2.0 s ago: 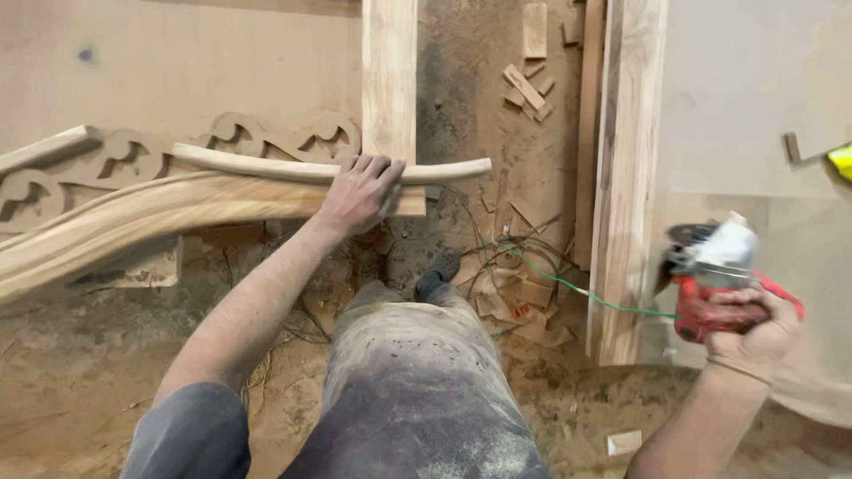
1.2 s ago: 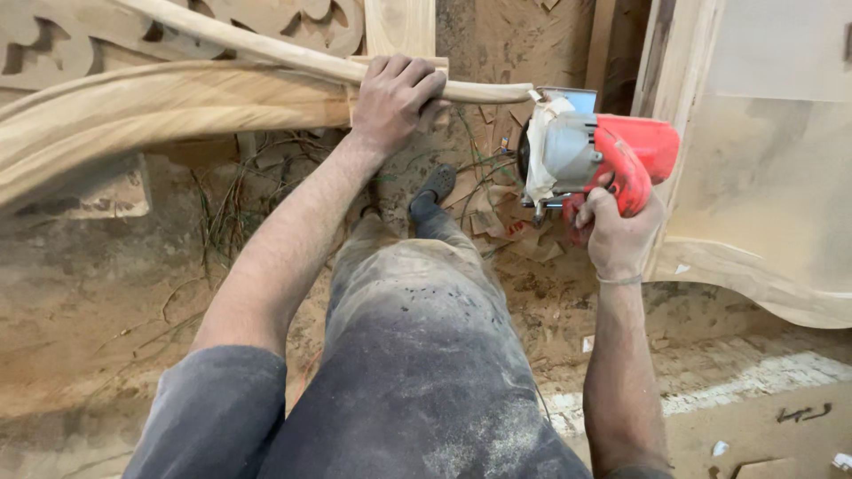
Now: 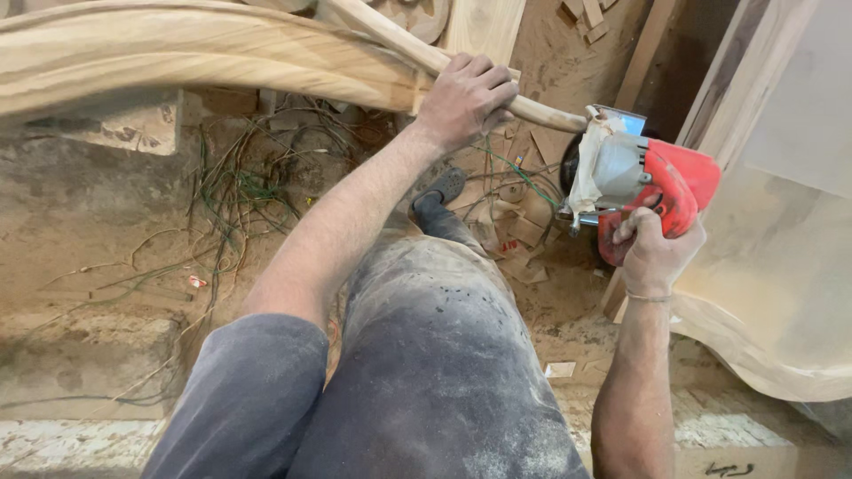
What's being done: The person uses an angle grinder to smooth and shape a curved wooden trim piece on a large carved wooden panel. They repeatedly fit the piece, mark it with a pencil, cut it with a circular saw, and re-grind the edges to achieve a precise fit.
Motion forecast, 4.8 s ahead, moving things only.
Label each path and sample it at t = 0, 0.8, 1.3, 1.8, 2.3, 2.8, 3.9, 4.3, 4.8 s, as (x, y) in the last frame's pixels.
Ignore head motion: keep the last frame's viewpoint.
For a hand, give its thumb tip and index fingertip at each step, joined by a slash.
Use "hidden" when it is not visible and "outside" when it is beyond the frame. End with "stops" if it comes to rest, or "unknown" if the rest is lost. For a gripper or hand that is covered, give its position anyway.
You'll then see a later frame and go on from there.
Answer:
short curved wooden trim piece: (433, 59) (416, 47) (395, 31) outside (446, 61) (431, 68) (412, 67) (431, 72) (450, 74)
red circular saw: (636, 180) (635, 140) (717, 203) (751, 255) (718, 253) (636, 191) (614, 153) (774, 187) (796, 255)
left hand: (509, 120)/(509, 96) (496, 117)/(498, 95) (486, 56)/(480, 40) outside (475, 83)/(500, 62) (505, 98)/(503, 71) (494, 108)/(496, 83) (492, 106)/(499, 84) (486, 111)/(500, 79)
right hand: (645, 208)/(648, 190) (643, 166)/(645, 160) (728, 208)/(740, 193) (744, 237)/(754, 225) (698, 271)/(706, 261) (629, 214)/(635, 203) (633, 174)/(636, 170) (772, 202)/(777, 191) (797, 272)/(802, 268)

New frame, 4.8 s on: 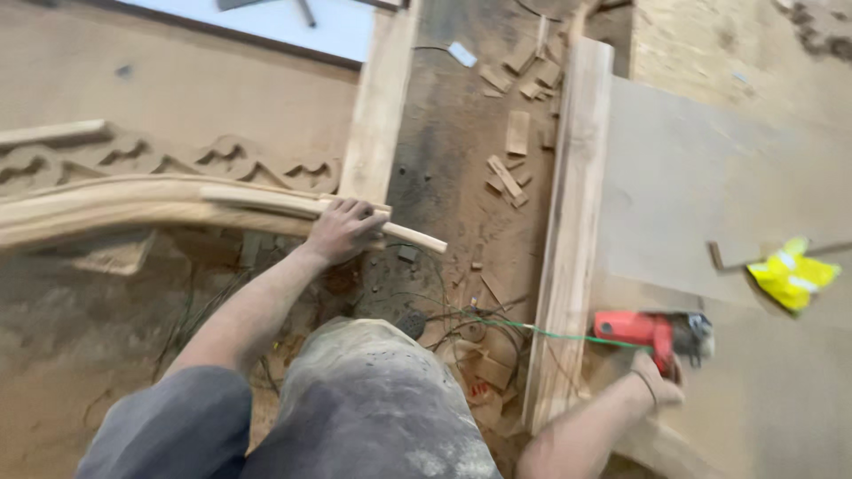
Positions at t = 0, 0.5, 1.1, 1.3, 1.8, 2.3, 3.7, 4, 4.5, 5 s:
short curved wooden trim piece: (326, 209) (328, 208) (279, 74) (183, 127) (178, 202) (218, 180) stops
red circular saw: (655, 338) (662, 360) (588, 359) (553, 358) (420, 356) (420, 356) (420, 356) (420, 356) (420, 356) hidden
angle grinder with sanding disc: hidden hidden outside outside outside outside outside outside outside (137, 478)
left hand: (379, 240)/(384, 218) (367, 236)/(370, 214) (295, 145)/(266, 126) (188, 124)/(172, 124) (158, 253)/(158, 228) (48, 330)/(53, 294) outside outside/(13, 331) outside/(39, 417) (103, 316)/(114, 318)
right hand: (695, 367)/(693, 361) (679, 365)/(682, 365) (344, 256)/(363, 225) (246, 250)/(271, 228) (215, 290)/(227, 287) (207, 245)/(231, 240) (15, 307)/(88, 299) outside outside outside

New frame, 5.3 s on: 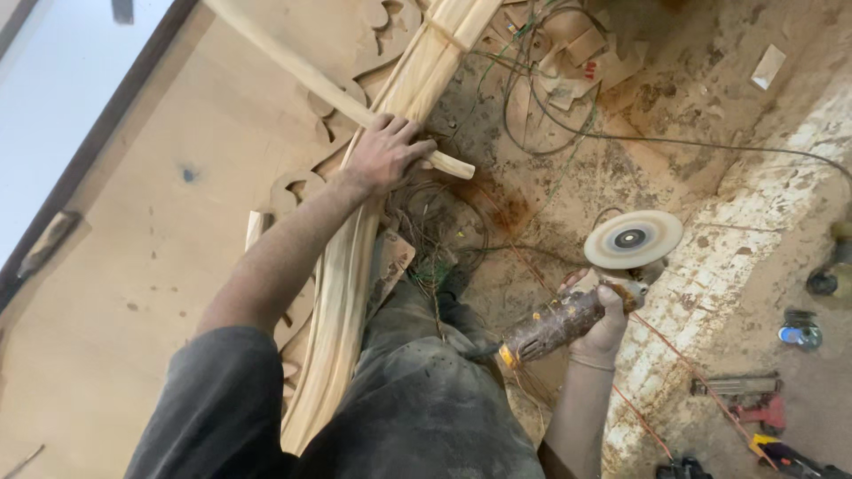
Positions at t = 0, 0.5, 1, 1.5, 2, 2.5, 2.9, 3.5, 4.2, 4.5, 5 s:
short curved wooden trim piece: (333, 94) (327, 112) (347, 120) (350, 123) (348, 119) (346, 118) (343, 117) (330, 111) (326, 110) (326, 109) (332, 136)
angle grinder with sanding disc: (580, 309) (511, 272) (507, 239) (505, 240) (501, 240) (499, 242) (499, 238) (500, 234) (502, 241) (501, 239) (526, 284)
left hand: (432, 162)/(437, 140) (431, 158)/(429, 135) (438, 153)/(432, 129) (435, 154)/(429, 132) (437, 150)/(431, 127) (437, 149)/(433, 126) (435, 149)/(432, 124) (434, 149)/(432, 126) (433, 152)/(432, 127) (433, 153)/(430, 128) (412, 163)/(399, 146)
right hand: (603, 291)/(599, 265) (514, 250)/(505, 233) (496, 223)/(492, 206) (495, 224)/(492, 205) (489, 221)/(485, 202) (484, 222)/(482, 205) (485, 219)/(483, 203) (484, 216)/(483, 198) (486, 221)/(487, 207) (486, 218)/(486, 202) (526, 259)/(524, 246)

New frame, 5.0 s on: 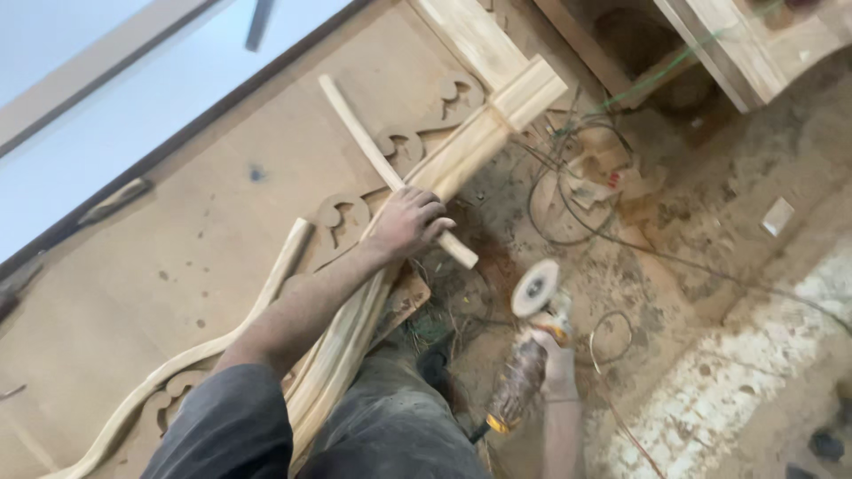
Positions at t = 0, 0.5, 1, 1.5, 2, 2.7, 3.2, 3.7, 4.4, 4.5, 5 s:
short curved wooden trim piece: (390, 177) (388, 112) (370, 176) (371, 174) (369, 175) (369, 175) (368, 174) (366, 175) (366, 174) (367, 174) (369, 167)
angle grinder with sanding disc: (530, 357) (567, 408) (540, 381) (501, 317) (493, 311) (496, 305) (492, 308) (495, 303) (496, 301) (497, 299) (496, 315)
left hand: (453, 216)/(444, 199) (411, 87)/(396, 64) (440, 205)/(450, 180) (458, 209)/(469, 189) (462, 210)/(467, 189) (458, 208)/(467, 188) stops
right hand: (535, 331)/(535, 319) (584, 376)/(583, 365) (544, 361)/(543, 343) (496, 293)/(495, 280) (489, 289)/(491, 277) (489, 282)/(491, 270) (484, 285)/(488, 272) (486, 279)/(490, 266) (488, 277)/(492, 264) (490, 276)/(492, 264) (487, 291)/(490, 276)

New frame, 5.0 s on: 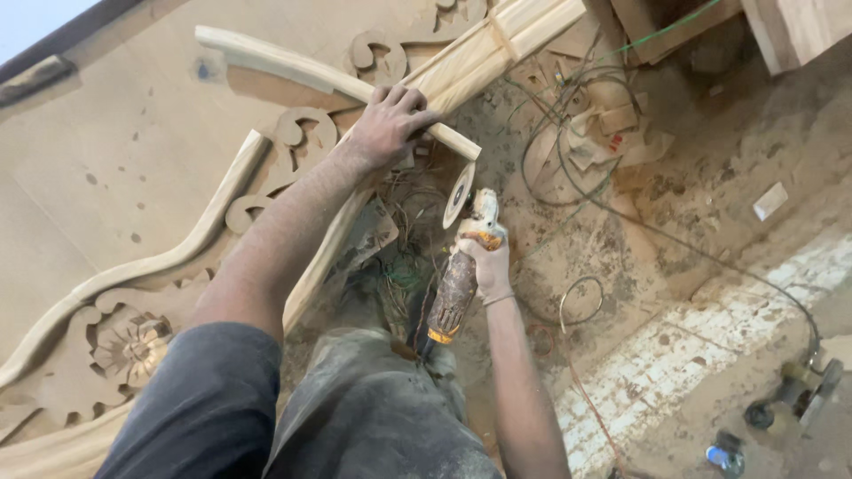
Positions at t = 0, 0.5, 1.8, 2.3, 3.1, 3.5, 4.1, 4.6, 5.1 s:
short curved wooden trim piece: (343, 82) (316, 74) stops
angle grinder with sanding disc: (465, 263) (530, 268) (116, 216) (50, 194) (19, 202) (22, 209) stops
left hand: (437, 135)/(451, 114) (478, 356)/(498, 304) (202, 278)/(196, 222) (124, 179)/(106, 211) (237, 285)/(212, 301) (90, 355)/(69, 363) outside outside outside
right hand: (459, 237)/(464, 222) (544, 244)/(528, 236) (77, 173)/(55, 174) (69, 214)/(74, 196) (69, 208)/(20, 165) (70, 294)/(46, 269) (96, 286)/(91, 268) (101, 283)/(94, 265) (108, 285)/(102, 269)

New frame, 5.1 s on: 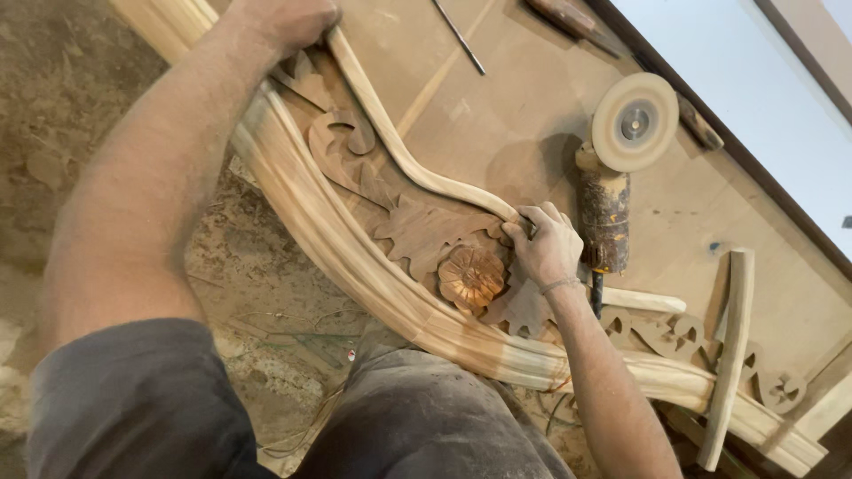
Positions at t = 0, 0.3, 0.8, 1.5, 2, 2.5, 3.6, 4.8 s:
short curved wooden trim piece: (732, 359) (732, 359) (732, 359) (732, 359) (732, 359) (732, 359) (773, 332) (779, 347)
left hand: (318, 17)/(327, 22) (310, 20)/(317, 26) (319, 8)/(321, 13) (434, 159)/(445, 139) (508, 214)/(513, 199) (508, 229)/(516, 209) (667, 313)/(676, 286) (659, 309)/(666, 293)
right hand: (506, 224)/(518, 212) (505, 227)/(516, 215) (502, 224)/(514, 212) (502, 219)/(514, 203) (506, 215)/(513, 200) (637, 294)/(667, 279) (757, 334)/(755, 317) (749, 341)/(750, 327)

